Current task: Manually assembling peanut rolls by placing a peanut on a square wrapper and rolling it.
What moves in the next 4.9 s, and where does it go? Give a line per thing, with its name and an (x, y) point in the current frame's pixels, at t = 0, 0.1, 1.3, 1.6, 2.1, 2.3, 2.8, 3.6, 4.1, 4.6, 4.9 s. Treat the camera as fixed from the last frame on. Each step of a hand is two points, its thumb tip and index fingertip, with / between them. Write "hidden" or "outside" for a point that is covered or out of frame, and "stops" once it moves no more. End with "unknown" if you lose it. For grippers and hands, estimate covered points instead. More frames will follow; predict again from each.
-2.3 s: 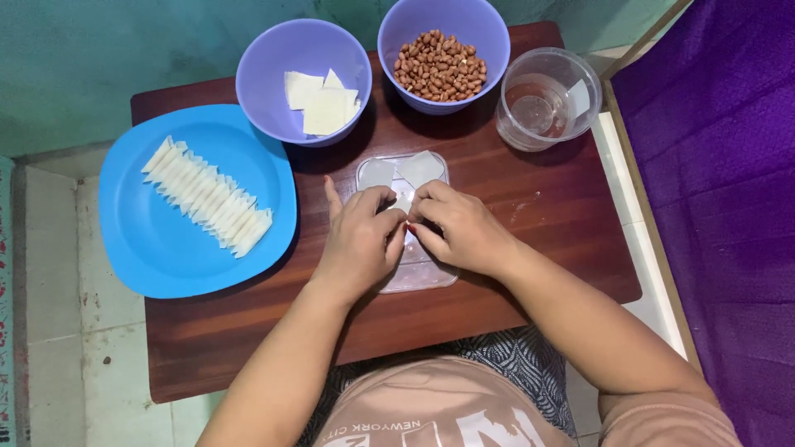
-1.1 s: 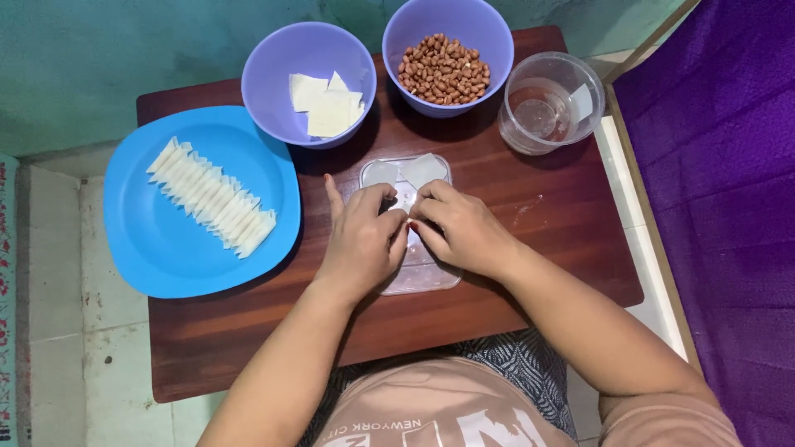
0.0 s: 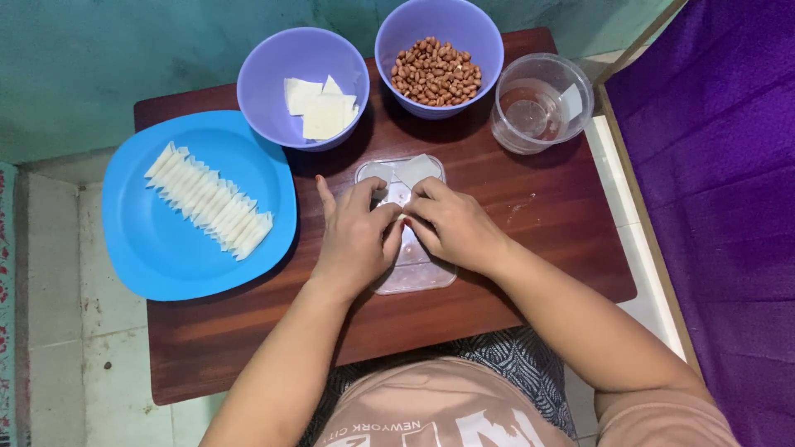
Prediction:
white square wrapper: (402, 216) (403, 216) (378, 219) (395, 216) (394, 208) (387, 213) (388, 220) (253, 240) (257, 241) stops
left hand: (399, 222)/(397, 213) (400, 221)/(397, 216) (386, 233)/(399, 200) (387, 224)/(408, 208) (384, 215)/(392, 200) (384, 220)/(391, 199) (386, 229)/(394, 224) (254, 247)/(255, 247) stops
right hand: (411, 219)/(410, 216) (412, 221)/(409, 216) (397, 225)/(402, 225) (402, 224)/(403, 225) (399, 220)/(396, 209) (398, 219)/(396, 212) (402, 221)/(400, 219) (399, 220)/(393, 212) (398, 220)/(393, 215) (399, 216)/(397, 213) (402, 212)/(400, 209)

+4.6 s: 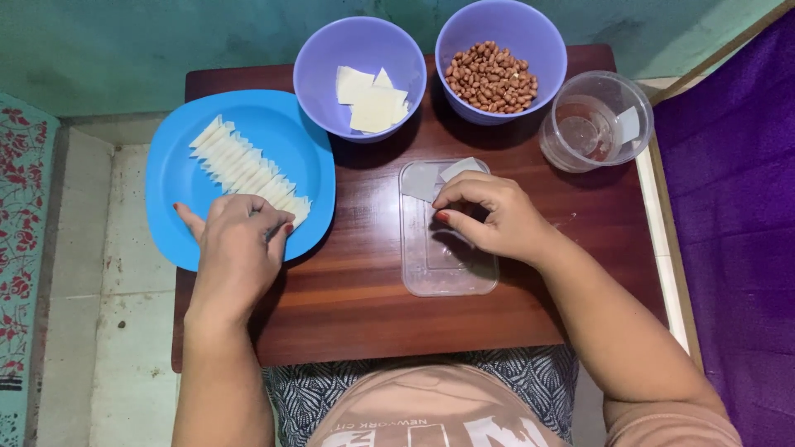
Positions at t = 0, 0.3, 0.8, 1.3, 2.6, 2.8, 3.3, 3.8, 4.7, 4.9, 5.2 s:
white square wrapper: (461, 168) (461, 168) (456, 178) (456, 177) (440, 220) (441, 221) (445, 222) (445, 223) (443, 212) stops
left hand: (286, 227)/(290, 221) (285, 226)/(289, 219) (293, 239)/(313, 225) (441, 222)/(427, 211) (421, 222)/(426, 220) (422, 225)/(426, 219) (430, 232)/(434, 223) (430, 232)/(435, 221) (442, 250)/(439, 239) (441, 246)/(440, 233) (441, 243)/(441, 230)
right hand: (439, 211)/(437, 208) (443, 208)/(440, 205) (478, 186)/(464, 187) (478, 203)/(467, 197) (477, 231)/(454, 239) (480, 224)/(461, 228) (538, 74)/(534, 62) (472, 68)/(468, 62) (461, 231)/(456, 231) stops

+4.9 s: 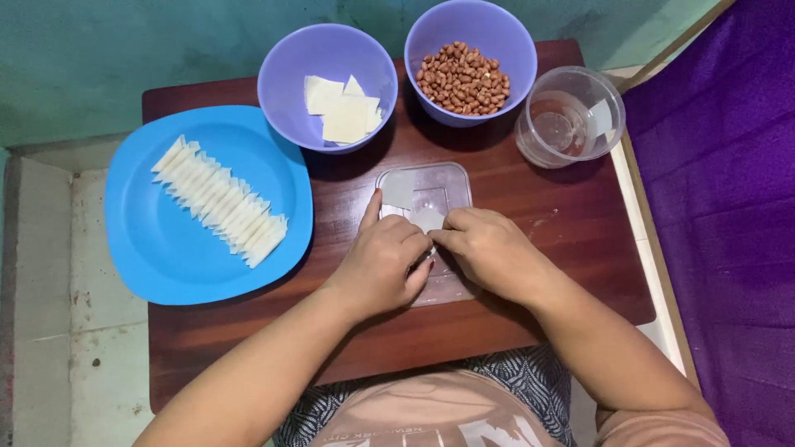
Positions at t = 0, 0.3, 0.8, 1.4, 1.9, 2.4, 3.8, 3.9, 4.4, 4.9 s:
white square wrapper: (427, 222) (426, 223) (425, 231) (420, 229) (421, 231) (418, 228) (420, 240) stops
single brown peanut: hidden hidden (428, 238) (428, 238) (428, 238) (428, 242) hidden hidden (430, 261) hidden
left hand: (429, 259)/(426, 246) (428, 255)/(427, 242) (405, 239)/(414, 219) (397, 242)/(404, 234) (398, 244)/(406, 233) (396, 238)/(407, 229) (427, 272)/(423, 266) (426, 272)/(423, 268) (420, 270)/(422, 263) (421, 261)/(426, 255)
right hand: (450, 242)/(442, 243) (447, 241)/(440, 242) (450, 235)/(436, 229) (442, 241)/(433, 230) (447, 233)/(436, 230) (436, 245)/(434, 241) (434, 253)/(431, 252) (434, 257)/(432, 256) (442, 256)/(433, 258) (445, 270)/(425, 262)

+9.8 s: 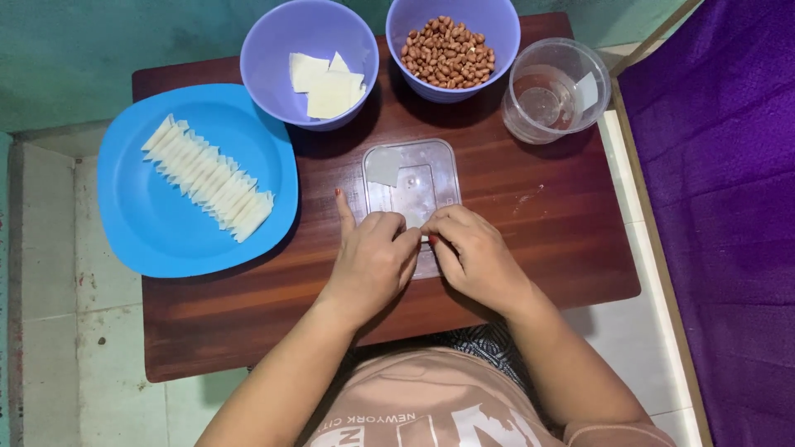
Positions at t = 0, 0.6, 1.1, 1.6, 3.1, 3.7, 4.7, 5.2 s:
white square wrapper: (417, 227) (416, 226) (418, 230) (417, 231) (417, 229) (414, 230) (402, 194) (406, 191)
left hand: (416, 241)/(415, 235) (416, 241)/(415, 236) (418, 242)/(414, 238) (416, 247)/(412, 243) (413, 238)/(412, 234) (406, 232)/(403, 228) (399, 193)/(401, 188) (416, 208)/(405, 188)
right hand: (434, 238)/(422, 233) (427, 238)/(423, 236) (435, 242)/(425, 241) (427, 246)/(425, 245) (426, 239)/(422, 234) (428, 235)/(420, 232) (410, 209)/(410, 181) (409, 198)/(410, 196)

